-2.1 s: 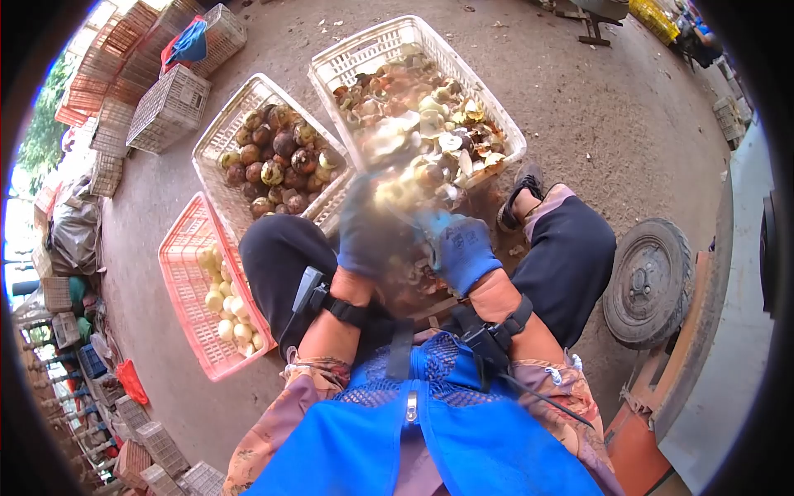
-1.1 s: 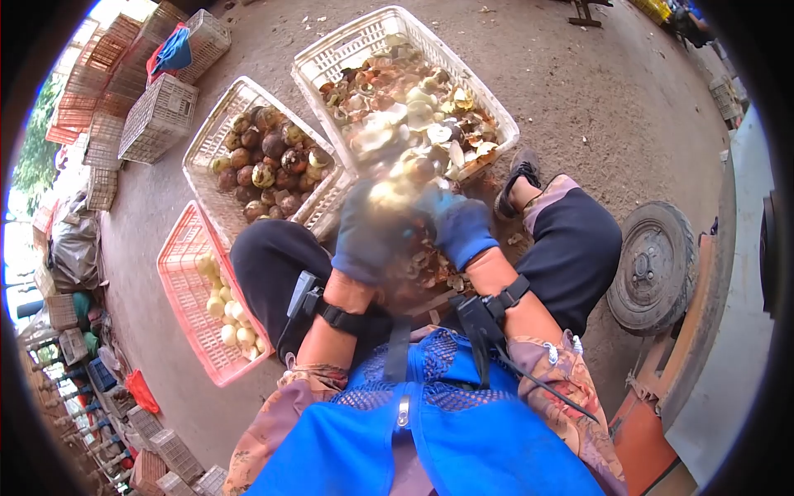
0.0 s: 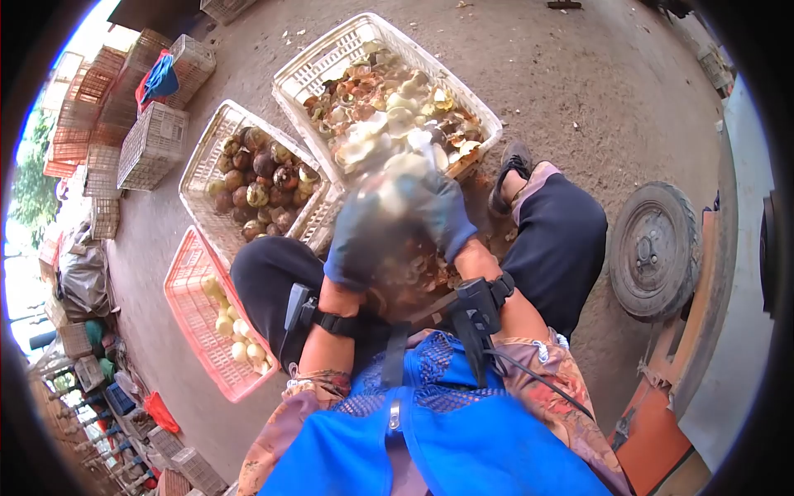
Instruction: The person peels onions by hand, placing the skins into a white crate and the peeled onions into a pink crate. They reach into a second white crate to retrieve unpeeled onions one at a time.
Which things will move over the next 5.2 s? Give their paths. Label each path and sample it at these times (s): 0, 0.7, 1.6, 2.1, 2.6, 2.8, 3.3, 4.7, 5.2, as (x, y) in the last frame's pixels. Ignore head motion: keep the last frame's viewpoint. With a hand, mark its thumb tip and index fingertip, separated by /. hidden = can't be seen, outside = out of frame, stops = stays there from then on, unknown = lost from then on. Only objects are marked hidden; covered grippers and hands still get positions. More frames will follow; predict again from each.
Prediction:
pale yellow onion: (387, 192) (371, 190) (380, 201) (375, 199) (380, 211) (372, 210) (367, 202) (376, 202) (377, 217)
small paring knife: (429, 157) hidden hidden (414, 172) hidden hidden hidden (423, 178) hidden
left hand: (385, 207)/(379, 184) (384, 211)/(360, 171) (393, 227)/(360, 193) (393, 232)/(361, 199) (392, 236)/(365, 204) (380, 229)/(361, 203) (376, 226)/(350, 207) (390, 228)/(357, 193) (399, 230)/(378, 204)
right hand: (394, 200)/(395, 187) (399, 203)/(394, 184) (418, 225)/(406, 197) (401, 209)/(394, 208) (414, 184)/(424, 186) (413, 183)/(422, 178) (401, 220)/(399, 209) (398, 210)/(393, 193) (406, 226)/(397, 207)

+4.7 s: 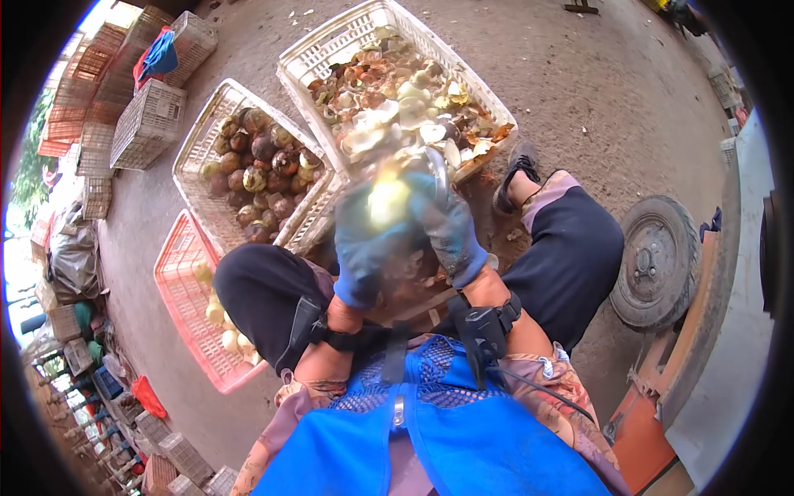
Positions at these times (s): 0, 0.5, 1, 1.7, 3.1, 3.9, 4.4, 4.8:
pale yellow onion: (388, 198) (388, 214) (385, 216) (386, 211) (393, 217) (397, 223) (404, 224) (388, 216)
small paring knife: (439, 176) hidden hidden hidden hidden hidden (466, 176) (440, 186)
left hand: (402, 227)/(368, 187) (410, 229)/(389, 200) (406, 232)/(394, 206) (401, 237)/(397, 214) (398, 237)/(398, 207) (414, 242)/(393, 203) (418, 238)/(407, 203) (400, 235)/(386, 198)
right hand: (410, 208)/(406, 189) (420, 226)/(412, 206) (424, 227)/(419, 208) (425, 240)/(414, 216) (429, 219)/(430, 206) (413, 229)/(421, 220) (443, 191)/(438, 202) (422, 201)/(418, 183)

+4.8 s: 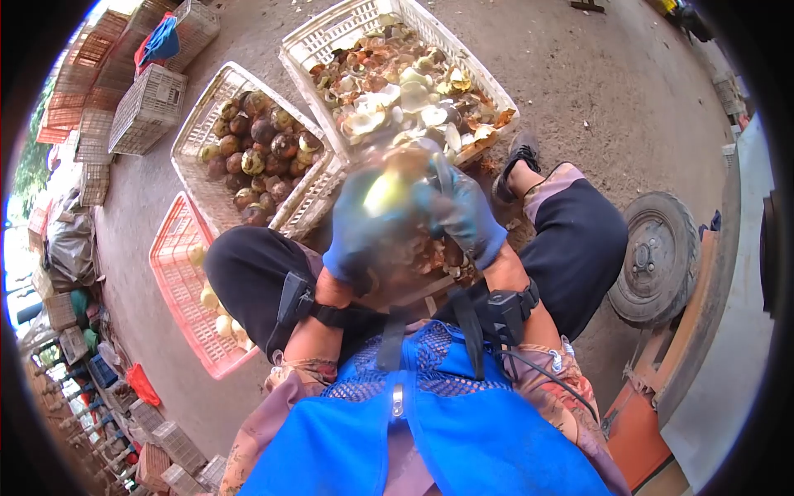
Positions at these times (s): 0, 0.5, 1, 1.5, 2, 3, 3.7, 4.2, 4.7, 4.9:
pale yellow onion: (387, 195) (394, 195) (397, 198) (383, 212) (389, 218) (403, 219) (382, 209) (381, 216) (384, 208) (384, 220)
small paring knife: (440, 166) hidden hidden hidden hidden (461, 141) hidden hidden hidden hidden
left hand: (399, 214)/(386, 178) (406, 218)/(388, 176) (403, 227)/(395, 175) (371, 200)/(371, 184) (385, 215)/(389, 191) (394, 223)/(404, 198) (390, 217)/(386, 192) (372, 229)/(378, 201) (379, 213)/(379, 193) (384, 234)/(390, 213)
right hand: (423, 181)/(419, 163) (411, 183)/(406, 176) (417, 182)/(408, 173) (395, 207)/(394, 169) (415, 191)/(408, 181) (436, 169)/(431, 159) (414, 209)/(403, 183) (419, 214)/(413, 199) (422, 202)/(417, 188) (415, 219)/(411, 205)

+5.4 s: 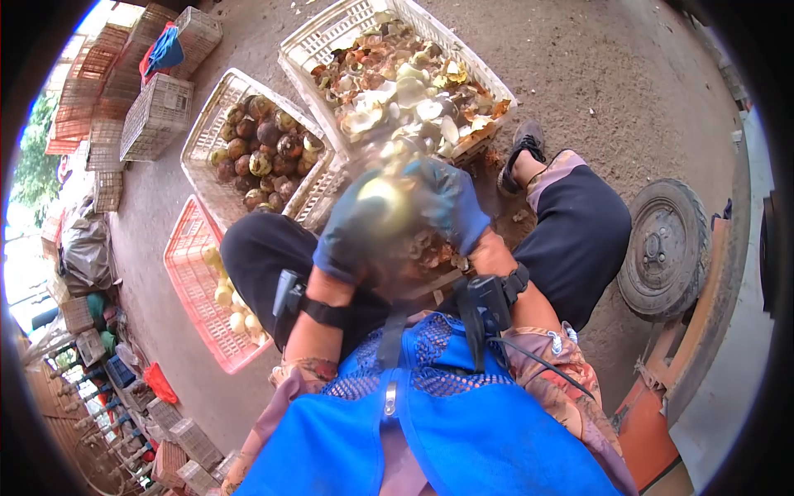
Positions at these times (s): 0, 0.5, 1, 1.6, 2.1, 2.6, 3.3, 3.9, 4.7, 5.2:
pale yellow onion: (383, 202) (381, 194) (384, 197) (384, 196) (369, 183) (368, 193) (366, 195) (375, 191) (374, 191) (382, 191)
left hand: (384, 209)/(394, 184) (391, 210)/(392, 191) (366, 202)/(382, 186) (380, 209)/(376, 183) (385, 200)/(378, 166) (386, 215)/(386, 187) (393, 215)/(389, 197) (393, 202)/(378, 188) (387, 200)/(375, 186) (399, 196)/(380, 178)
right hand: (412, 201)/(416, 197) (408, 189)/(395, 166) (416, 172)/(406, 156) (421, 163)/(416, 152) (401, 191)/(394, 162) (411, 188)/(408, 186) (405, 200)/(400, 184) (413, 205)/(402, 179) (417, 214)/(401, 186) (420, 191)/(413, 171)

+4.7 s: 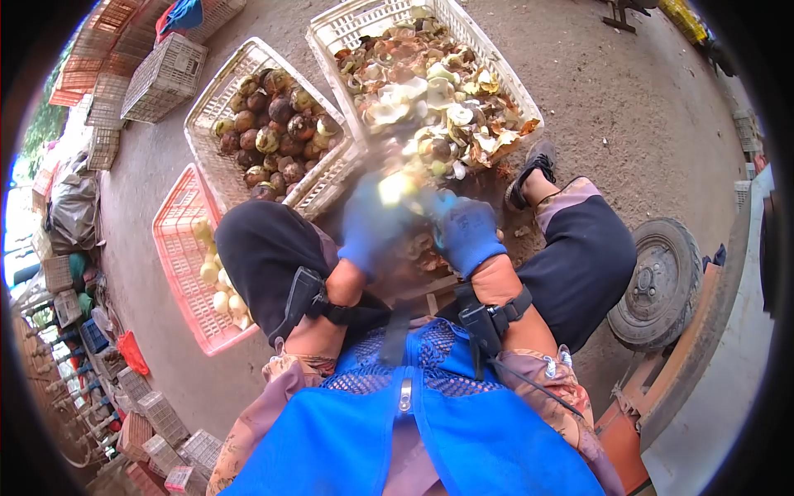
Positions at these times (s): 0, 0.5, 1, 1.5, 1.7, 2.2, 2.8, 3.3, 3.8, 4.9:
pale yellow onion: (396, 188) (405, 191) (403, 189) (407, 189) (394, 175) (378, 194) (181, 274) hidden hidden hidden
small paring knife: hidden hidden hidden hidden (468, 154) (459, 187) (466, 283) (457, 244) (439, 235) (426, 236)
left hand: (407, 200)/(397, 184) (422, 198)/(404, 177) (420, 205)/(406, 184) (420, 201)/(402, 172) (415, 200)/(406, 163) (393, 200)/(388, 175) (165, 274)/(166, 264) (258, 161)/(265, 158) (313, 165)/(310, 149) (289, 118)/(294, 115)
right hand: (435, 219)/(422, 188) (441, 196)/(436, 174) (437, 211)/(433, 189) (426, 190)/(430, 177) (442, 166)/(439, 150) (411, 202)/(413, 178) (451, 272)/(449, 255) (448, 244)/(449, 233) (430, 241)/(434, 235) (417, 244)/(424, 239)

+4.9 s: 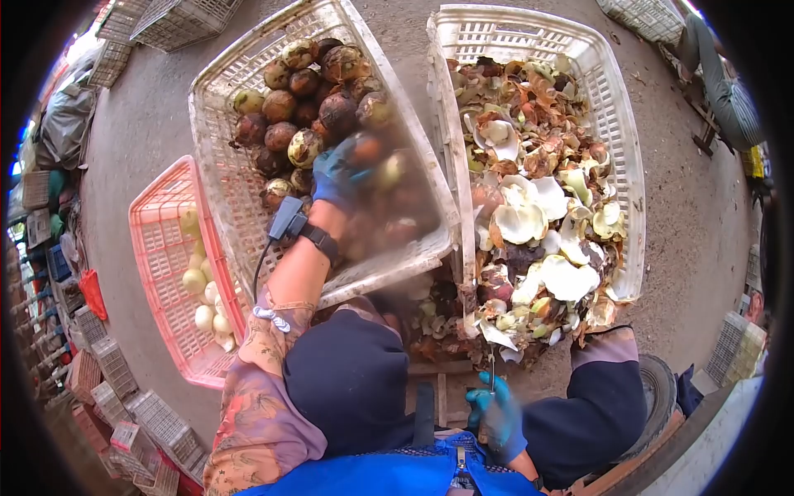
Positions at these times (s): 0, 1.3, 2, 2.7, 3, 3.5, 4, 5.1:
small paring knife: (490, 382) (504, 392) (583, 456) (491, 438) (491, 425) (496, 404) hidden hidden
brown-skinned onion: hidden (374, 152) (348, 336) (489, 401) (488, 385) (508, 409) (514, 393) (535, 384)
left hand: (353, 141)/(360, 134) (369, 132)/(369, 136) (192, 322)/(344, 278) (475, 393)/(513, 377) (477, 372)/(506, 365) (518, 412)/(528, 387) (516, 399)/(523, 375) (514, 378)/(523, 374)
right hand: (482, 395)/(483, 377) (495, 406)/(494, 386) (569, 473)/(579, 446) (495, 448)/(509, 439) (496, 439)/(506, 430) (493, 425)/(502, 417) (498, 412)/(509, 403) (512, 379)/(528, 357)

